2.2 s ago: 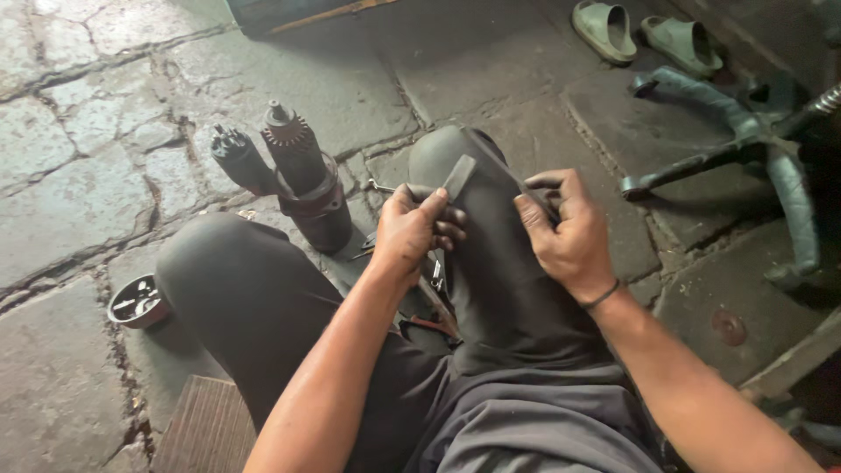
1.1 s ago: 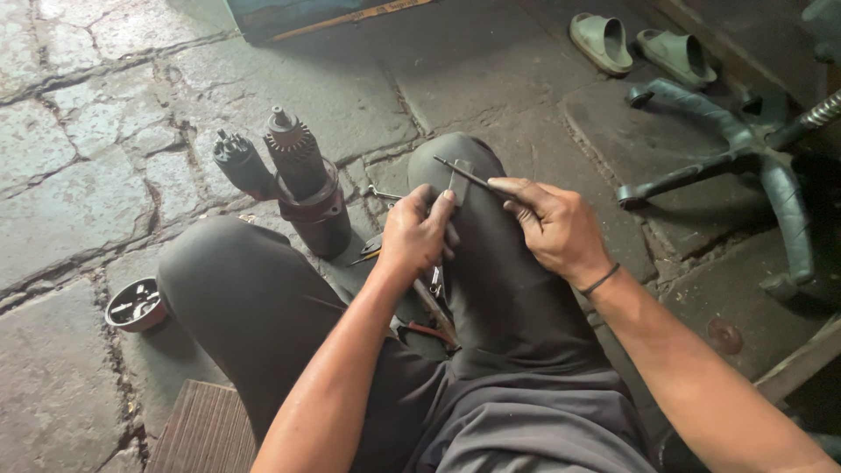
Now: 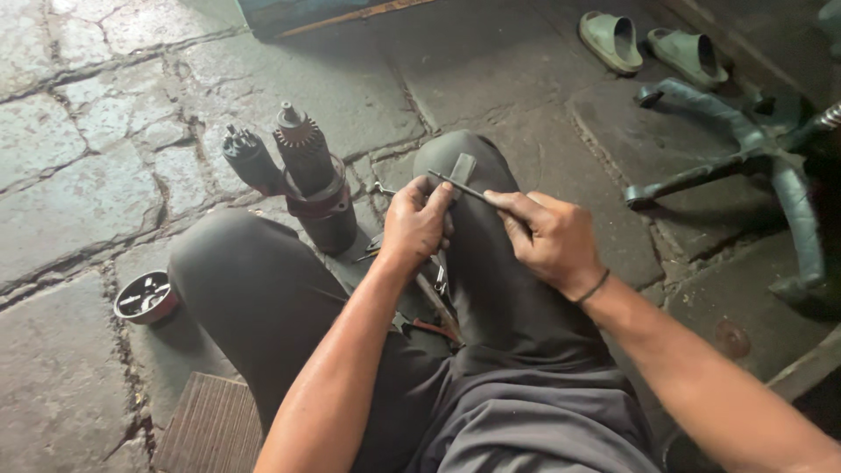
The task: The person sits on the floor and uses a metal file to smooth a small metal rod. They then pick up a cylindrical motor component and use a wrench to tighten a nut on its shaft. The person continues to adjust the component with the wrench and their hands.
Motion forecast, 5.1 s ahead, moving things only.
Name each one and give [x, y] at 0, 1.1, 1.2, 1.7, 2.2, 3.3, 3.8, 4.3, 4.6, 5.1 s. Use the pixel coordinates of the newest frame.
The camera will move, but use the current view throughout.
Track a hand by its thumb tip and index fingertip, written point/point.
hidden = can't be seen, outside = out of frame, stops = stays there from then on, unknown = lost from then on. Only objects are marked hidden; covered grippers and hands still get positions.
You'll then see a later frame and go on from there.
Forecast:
thin metal rod: [486, 198] [500, 184] [495, 191] [491, 196] [489, 196] [497, 192] [507, 167] [510, 214] [508, 215] [506, 220]
flat grey abrasive strip: [459, 177] [455, 177] [462, 174] [462, 176] [458, 176] [462, 176] [459, 177] [458, 178] [459, 179] [455, 200]
left hand: [451, 183]/[450, 202] [446, 182]/[445, 201] [453, 183]/[448, 200] [456, 185]/[453, 201] [451, 185]/[449, 202] [455, 186]/[448, 203] [455, 185]/[448, 204] [452, 187]/[447, 207] [451, 191]/[444, 205] [436, 194]/[434, 190]
right hand: [502, 212]/[488, 193] [511, 196]/[501, 179] [511, 206]/[495, 185] [508, 217]/[492, 192] [517, 211]/[491, 188] [522, 206]/[496, 184] [522, 176]/[510, 165] [527, 221]/[506, 227] [524, 229]/[504, 229] [520, 241]/[504, 237]

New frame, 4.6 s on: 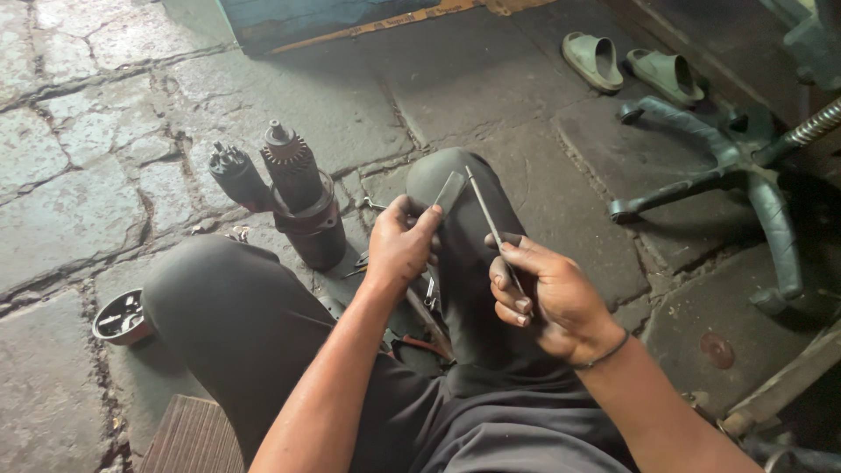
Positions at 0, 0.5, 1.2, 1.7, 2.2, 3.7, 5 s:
thin metal rod: [495, 233] [493, 237] [458, 241] [459, 244] [440, 246] [443, 237] [442, 240]
flat grey abrasive strip: [447, 196] [443, 217] [440, 265] [469, 265] [500, 235] [477, 204] [466, 208]
left hand: [439, 208]/[432, 222] [424, 211]/[422, 208] [454, 224]/[460, 237] [454, 224]/[458, 243] [445, 218]/[458, 241] [445, 230]/[452, 231] [441, 230]/[446, 239]
right hand: [511, 246]/[492, 246] [507, 258]/[492, 254] [457, 299]/[469, 248] [465, 279]/[464, 263] [510, 242]/[506, 227] [472, 206]/[475, 199] [464, 210]/[466, 205]

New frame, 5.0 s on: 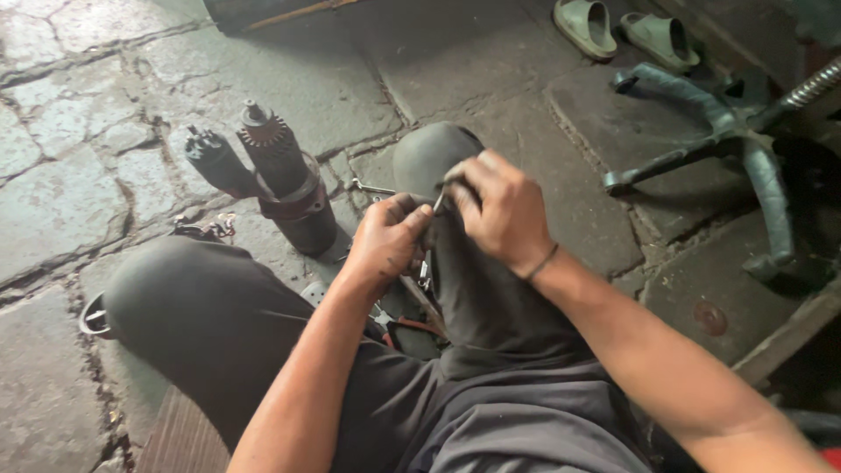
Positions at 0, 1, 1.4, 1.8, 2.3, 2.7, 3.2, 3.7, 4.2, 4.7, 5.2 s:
flat grey abrasive strip: [455, 184] [443, 194] [459, 166] [442, 193] [442, 195] [457, 170] [457, 165] [450, 176] [446, 176] [454, 165] [453, 159]
left hand: [430, 208]/[436, 217] [429, 206]/[435, 214] [431, 207]/[436, 219] [432, 207]/[434, 215] [437, 206]/[437, 212] [436, 212]/[434, 215] [438, 208]/[434, 216] [433, 217]/[414, 221] stops
right hand: [452, 186]/[454, 181] [448, 186]/[450, 183] [453, 163]/[457, 161] [443, 195]/[447, 191] [442, 196]/[446, 192] [453, 167]/[454, 168] [451, 161]/[458, 158] [449, 181]/[457, 176] [447, 178]/[449, 173] [454, 160]/[458, 157] [451, 153]/[458, 153]

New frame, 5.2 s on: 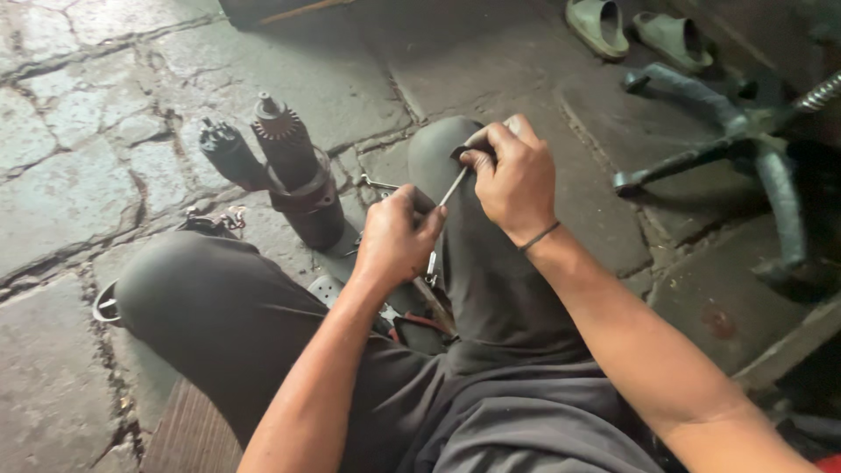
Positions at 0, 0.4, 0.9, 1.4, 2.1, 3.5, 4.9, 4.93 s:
flat grey abrasive strip: [465, 152] [446, 181] [461, 162] [463, 149] [440, 180] [446, 177] [440, 174] [448, 160]
right hand: [464, 146]/[471, 146] [449, 181]/[452, 178] [460, 162]/[466, 160] [461, 143]/[470, 143] [445, 183]/[452, 178] [451, 178]/[455, 178] [447, 178]/[447, 169] [451, 166]/[455, 161]

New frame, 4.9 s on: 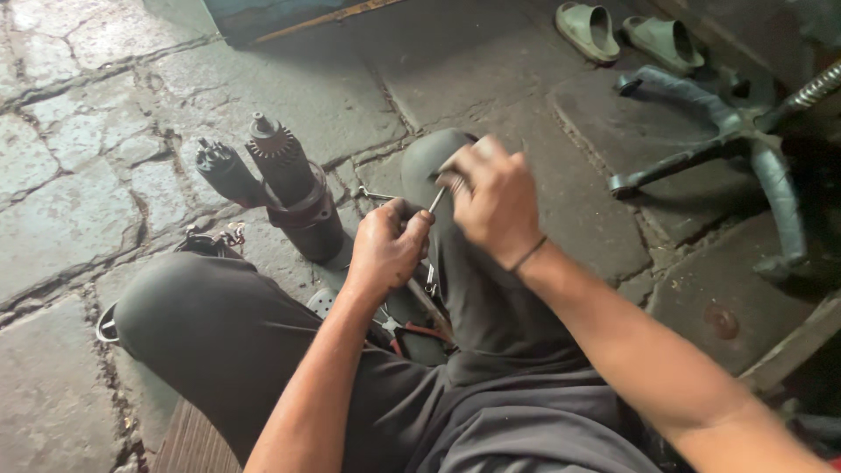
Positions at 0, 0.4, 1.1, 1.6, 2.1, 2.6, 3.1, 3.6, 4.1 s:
flat grey abrasive strip: [443, 176] [460, 167] [445, 185] [437, 196] [437, 197] [457, 177] [457, 166] [459, 170] [437, 195]
right hand: [445, 183]/[449, 178] [455, 163]/[465, 163] [448, 185]/[455, 180] [441, 198]/[446, 195] [441, 198]/[446, 194] [453, 178]/[459, 176] [453, 163]/[462, 161] [452, 169]/[459, 167] [442, 197]/[446, 191]

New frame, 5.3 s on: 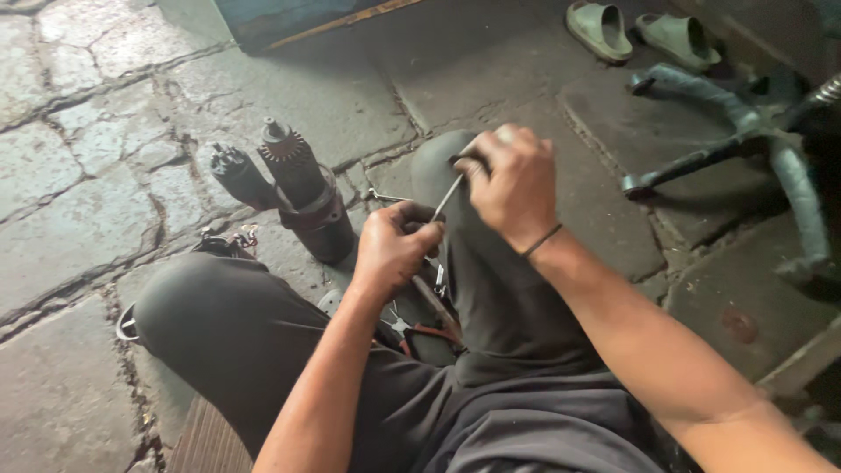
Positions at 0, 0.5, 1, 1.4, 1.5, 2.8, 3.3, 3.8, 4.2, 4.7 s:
flat grey abrasive strip: [463, 160] [453, 178] [437, 193] [465, 165] [451, 186] [471, 165] [468, 164] [488, 190] [544, 204] [565, 198]
right hand: [458, 157]/[467, 156] [444, 179]/[453, 177] [438, 198]/[446, 193] [456, 169]/[465, 167] [448, 190]/[453, 185] [464, 163]/[474, 164] [461, 164]/[472, 165] [477, 195]/[478, 188] [550, 188]/[545, 189] [574, 185]/[564, 192]

